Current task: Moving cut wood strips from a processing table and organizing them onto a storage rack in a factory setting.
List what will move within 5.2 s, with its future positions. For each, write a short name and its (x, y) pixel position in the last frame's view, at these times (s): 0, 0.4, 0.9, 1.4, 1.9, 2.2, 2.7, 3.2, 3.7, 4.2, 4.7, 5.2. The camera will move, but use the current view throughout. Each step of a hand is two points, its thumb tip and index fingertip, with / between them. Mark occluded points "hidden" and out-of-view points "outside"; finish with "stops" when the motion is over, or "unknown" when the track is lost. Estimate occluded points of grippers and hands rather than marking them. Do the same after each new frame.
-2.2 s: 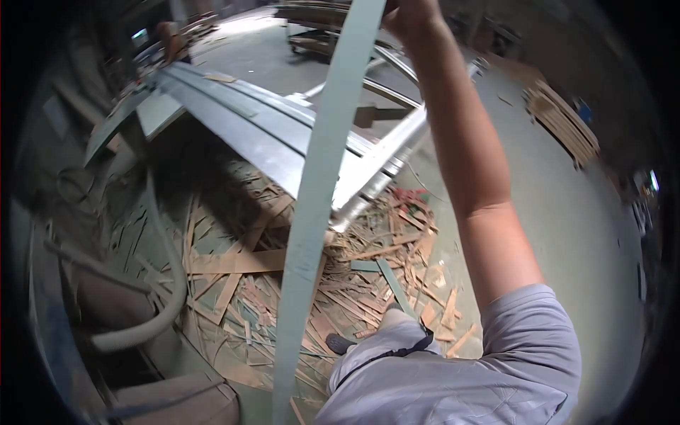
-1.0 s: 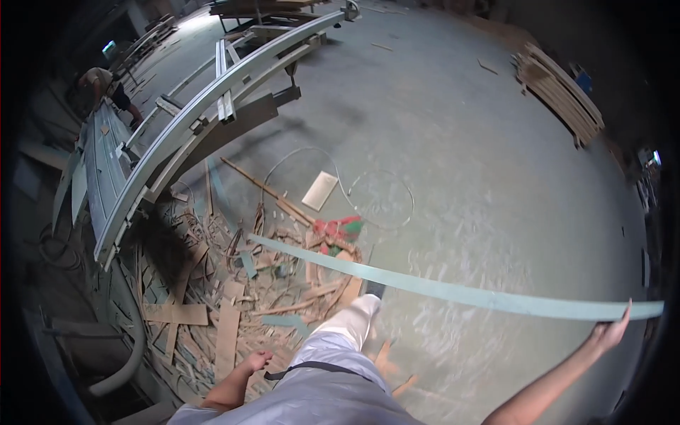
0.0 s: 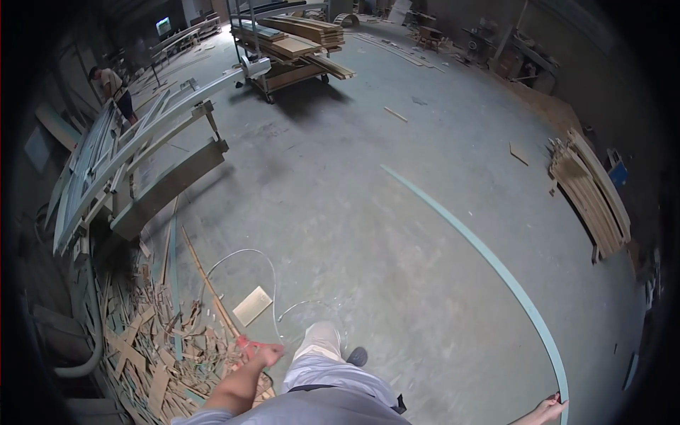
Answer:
long green wood strip: (508, 278) (511, 164) (423, 68) (343, 41) (308, 41) (301, 39) (285, 32) (271, 32) (266, 27) (263, 24) stops
left hand: (285, 354)/(281, 353) (274, 344)/(276, 347) (358, 112)/(359, 117) (349, 53)/(358, 55) (321, 47)/(330, 48) (321, 45)/(330, 46) (294, 41)/(300, 42) (274, 41)/(278, 44) (275, 40)/(278, 42) (269, 35)/(272, 37) (275, 40)/(278, 42) (269, 34)/(271, 36)
right hand: (567, 399)/(563, 398) (590, 318)/(586, 311) (525, 163)/(519, 160) (450, 109)/(445, 107) (409, 93)/(408, 91) (400, 91)/(399, 91) (343, 70)/(348, 71) (297, 47)/(294, 49) (273, 41)/(271, 42) (291, 43)/(292, 46) (276, 38)/(279, 39) (295, 42)/(296, 45)

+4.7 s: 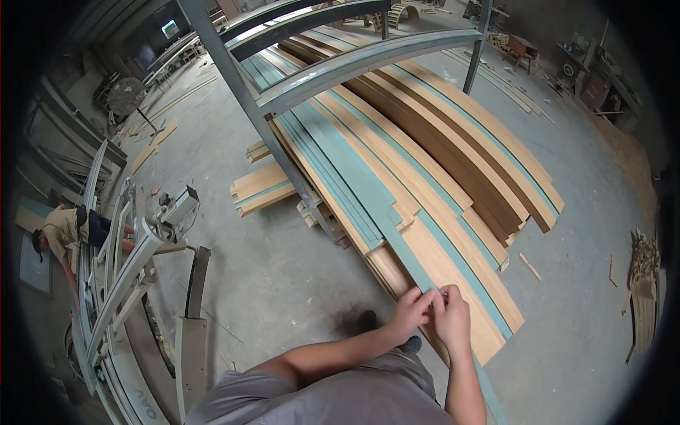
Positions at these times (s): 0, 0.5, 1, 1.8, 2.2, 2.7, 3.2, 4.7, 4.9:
long green wood strip: (389, 228) (378, 225) (395, 224) (374, 213) (338, 174) (299, 146) (312, 165) hidden hidden
left hand: (428, 292)/(433, 294) (398, 244)/(404, 246) (432, 286)/(437, 289) (396, 256)/(400, 255) (323, 335)/(324, 335) (308, 383)/(309, 382) (330, 398)/(331, 398) outside outside
right hand: (436, 300)/(444, 293) (502, 389)/(499, 392) (469, 325)/(473, 331) (485, 315)/(480, 298) (425, 245)/(421, 229) (396, 219)/(397, 205) (409, 332)/(408, 320) outside outside

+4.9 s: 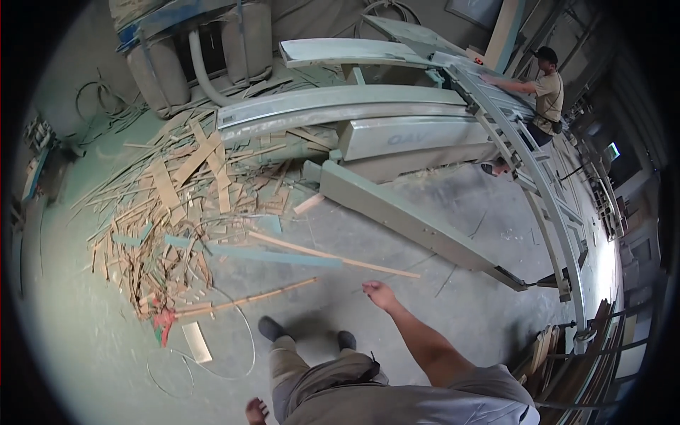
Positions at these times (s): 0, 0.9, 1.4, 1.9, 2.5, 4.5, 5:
long green wood strip: hidden hidden (372, 36) (372, 36) (372, 36) (352, 35) (340, 39)
left hand: (254, 396)/(257, 396) (175, 212)/(177, 212) (155, 185)/(156, 187) (204, 81)/(206, 83) (272, 58)/(277, 60) (288, 72)/(285, 75) (273, 71)/(274, 76)
right hand: (366, 291)/(365, 292) (288, 198)/(288, 202) (290, 122)/(302, 125) (276, 113)/(286, 116) (302, 71)/(304, 77) (294, 71)/(286, 75) (279, 78)/(272, 82)

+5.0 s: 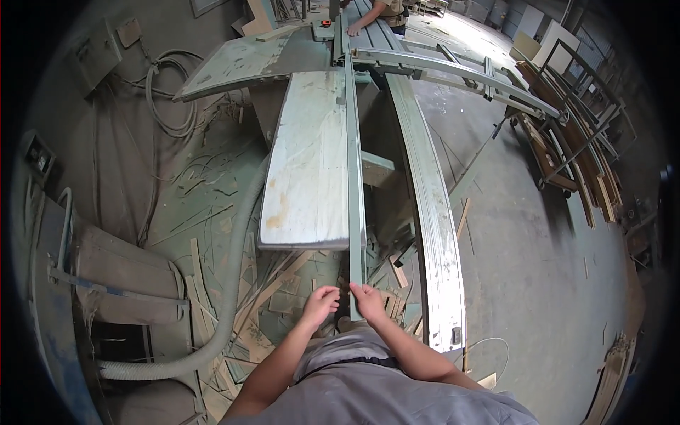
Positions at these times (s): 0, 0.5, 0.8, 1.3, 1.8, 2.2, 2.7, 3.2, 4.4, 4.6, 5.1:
long green wood strip: (353, 154) (356, 193) (359, 208) (360, 221) (363, 254) (366, 305) (374, 372) (370, 366) (364, 391) (367, 380) (364, 405)
left hand: (335, 292)/(337, 292) (288, 355)/(289, 355) (279, 387)/(280, 387) (272, 401)/(273, 400) (278, 410)/(279, 410) (281, 413)/(282, 412) outside outside outside stops
right hand: (352, 284)/(352, 297) (358, 326)/(355, 335) (361, 330)/(359, 339) (360, 333)/(357, 340) (360, 376)/(357, 380) (358, 409)/(357, 414) outside outside outside outside outside

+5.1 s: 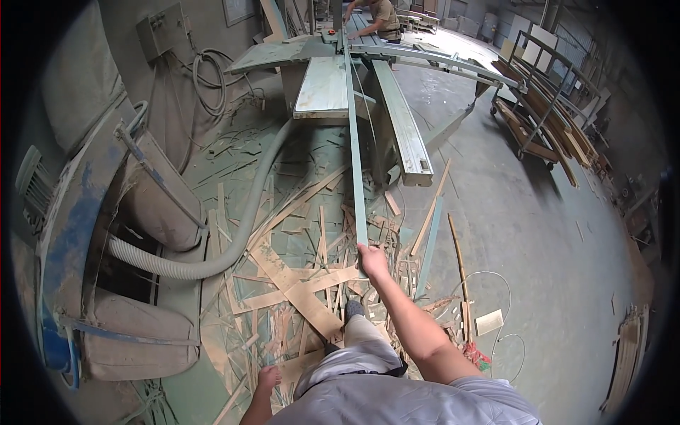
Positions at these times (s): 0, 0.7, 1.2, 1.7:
long green wood strip: (354, 138) (356, 143) (358, 158) (360, 168)
left hand: (277, 368)/(278, 368) (280, 365)/(281, 365) (326, 312)/(331, 311) (364, 297)/(370, 305)
right hand: (360, 244)/(359, 255) (362, 259)/(361, 270) (363, 286)/(361, 298) (369, 302)/(362, 312)

